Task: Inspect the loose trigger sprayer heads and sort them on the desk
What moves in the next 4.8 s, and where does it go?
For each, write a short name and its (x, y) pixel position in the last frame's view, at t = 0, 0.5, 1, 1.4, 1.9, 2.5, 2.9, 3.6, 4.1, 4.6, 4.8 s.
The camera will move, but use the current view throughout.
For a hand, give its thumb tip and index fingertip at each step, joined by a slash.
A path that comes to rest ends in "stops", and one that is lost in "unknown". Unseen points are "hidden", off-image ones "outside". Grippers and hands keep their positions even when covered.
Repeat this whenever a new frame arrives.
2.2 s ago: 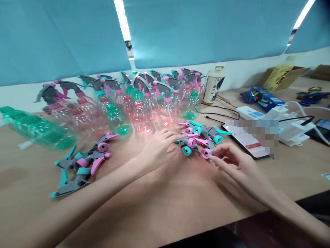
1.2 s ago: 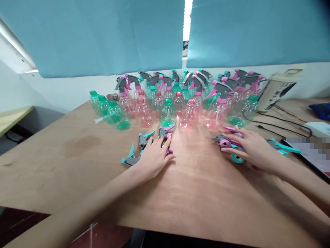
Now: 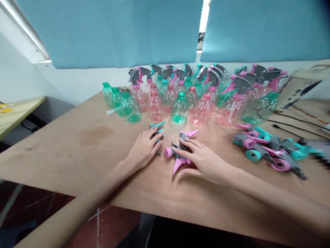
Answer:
pink and grey trigger sprayer head: (178, 156) (193, 164) (177, 155) (213, 164) (213, 150) (217, 149) (218, 153) (214, 150) (215, 151) (212, 150) (212, 150)
pink and grey trigger sprayer head: (186, 138) (191, 144) (179, 145) (170, 146) stops
left hand: (162, 143)/(164, 133) (184, 163)/(183, 155) (182, 155)/(184, 144) (216, 163)/(219, 150) (216, 150)/(218, 139) (217, 149)/(223, 141) (223, 156)/(228, 144) (218, 152)/(222, 142) (219, 154)/(219, 140) (217, 150)/(218, 141) (218, 151)/(219, 141)
right hand: (180, 176)/(172, 150) (194, 179)/(186, 155) (179, 174)/(174, 148) (212, 148)/(208, 138) (225, 149)/(219, 149) (223, 166)/(220, 146) (225, 159)/(221, 150) (220, 163)/(215, 146) (218, 163)/(215, 147) (219, 162)/(212, 145) (219, 162)/(212, 146)

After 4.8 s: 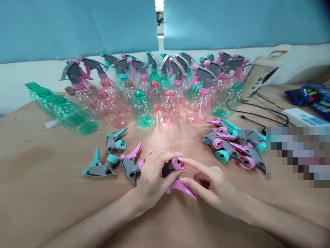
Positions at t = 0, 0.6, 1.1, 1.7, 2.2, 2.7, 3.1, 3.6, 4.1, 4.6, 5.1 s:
pink and grey trigger sprayer head: (174, 170) (178, 174) (179, 177) (180, 181) (183, 183) (184, 184) (182, 180) (181, 176) stops
left hand: (183, 168)/(181, 158) (186, 173)/(185, 162) (186, 176)/(186, 166) (189, 182)/(189, 169) (189, 182)/(193, 168) (196, 194)/(193, 169) (192, 185)/(189, 165) (189, 180)/(183, 157) (188, 179)/(183, 157) (187, 177)/(184, 160) (186, 178)/(184, 162)
right hand: (185, 182)/(178, 159) (185, 185)/(181, 166) (184, 187)/(181, 166) (196, 180)/(188, 176) (199, 177)/(195, 182) (196, 176)/(196, 182) (196, 168)/(198, 174) (199, 166)/(196, 167) (195, 172)/(189, 172) (193, 174)/(188, 169) (193, 176)/(186, 169)

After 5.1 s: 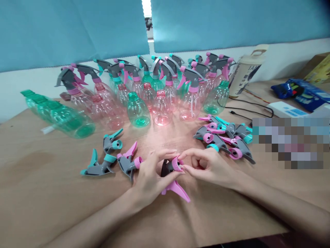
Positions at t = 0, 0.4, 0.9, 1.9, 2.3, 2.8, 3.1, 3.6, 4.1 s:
pink and grey trigger sprayer head: (172, 171) (173, 171) (174, 172) (174, 170) (174, 170) (180, 177) (186, 173) (209, 118) (198, 130)
left hand: (179, 171)/(175, 156) (180, 171)/(178, 156) (183, 175)/(182, 157) (180, 170)/(181, 155) (182, 174)/(182, 158) (194, 193)/(188, 168) (201, 185)/(201, 163) (234, 120)/(228, 115) (207, 137)/(211, 133)
right hand: (185, 168)/(178, 163) (184, 168)/(179, 163) (186, 169)/(182, 168) (183, 167)/(183, 166) (188, 170)/(184, 169) (206, 186)/(194, 181) (234, 183)/(220, 175) (254, 167)/(249, 156) (267, 165)/(266, 158)

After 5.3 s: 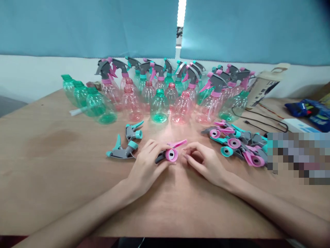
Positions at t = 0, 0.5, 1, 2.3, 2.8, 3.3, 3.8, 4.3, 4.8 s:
pink and grey trigger sprayer head: (168, 154) (179, 152) (176, 154) (183, 158) (184, 158) (173, 148) (171, 146) (175, 149) (184, 158)
left hand: (170, 159)/(172, 153) (181, 160)/(184, 151) (181, 159)/(183, 152) (187, 168)/(189, 159) (188, 170)/(190, 161) (175, 155)/(178, 149) (175, 153)/(177, 147) (178, 157)/(182, 149) (188, 169)/(192, 160)
right hand: (186, 157)/(183, 154) (189, 163)/(187, 156) (186, 168)/(182, 153) (189, 166)/(188, 164) (193, 162)/(187, 166) (194, 156)/(194, 159) (190, 160)/(194, 157) (200, 140)/(196, 146) (191, 161)/(188, 165)

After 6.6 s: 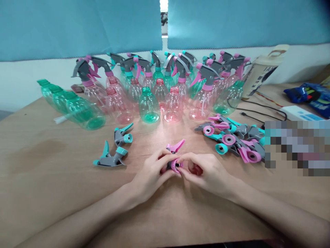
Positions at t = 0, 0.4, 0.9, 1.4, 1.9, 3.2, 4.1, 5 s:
pink and grey trigger sprayer head: (174, 161) (171, 161) (172, 161) (166, 153) (169, 156) (170, 151) (221, 121) (218, 119)
left hand: (177, 171)/(181, 161) (176, 169)/(176, 159) (178, 169)/(179, 159) (171, 159)/(173, 155) (173, 162)/(174, 155) (171, 160)/(175, 149) (225, 127)/(229, 118) (212, 142)/(212, 131)
right hand: (181, 170)/(177, 165) (182, 167)/(178, 163) (180, 168)/(176, 163) (177, 166)/(171, 166) (178, 175)/(172, 160) (177, 178)/(172, 159) (274, 152)/(263, 151) (226, 144)/(227, 115)

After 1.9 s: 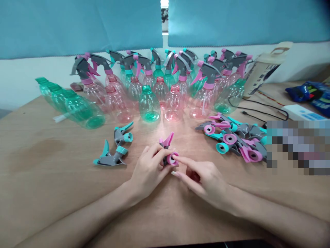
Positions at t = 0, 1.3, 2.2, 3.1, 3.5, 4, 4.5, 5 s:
pink and grey trigger sprayer head: (169, 155) (170, 150) (222, 120) (219, 118) (214, 121) (217, 123) (216, 129) (216, 129)
left hand: (174, 161)/(175, 154) (172, 159)/(176, 148) (226, 127)/(230, 117) (213, 141)/(213, 130) (205, 139)/(205, 130) (208, 144)/(208, 141) (170, 150)/(175, 145) (168, 155)/(172, 148)
right hand: (178, 174)/(172, 160) (178, 178)/(172, 158) (276, 152)/(265, 151) (227, 143)/(228, 114) (225, 134)/(221, 115) (217, 151)/(214, 124) (238, 152)/(243, 126) (222, 149)/(227, 127)

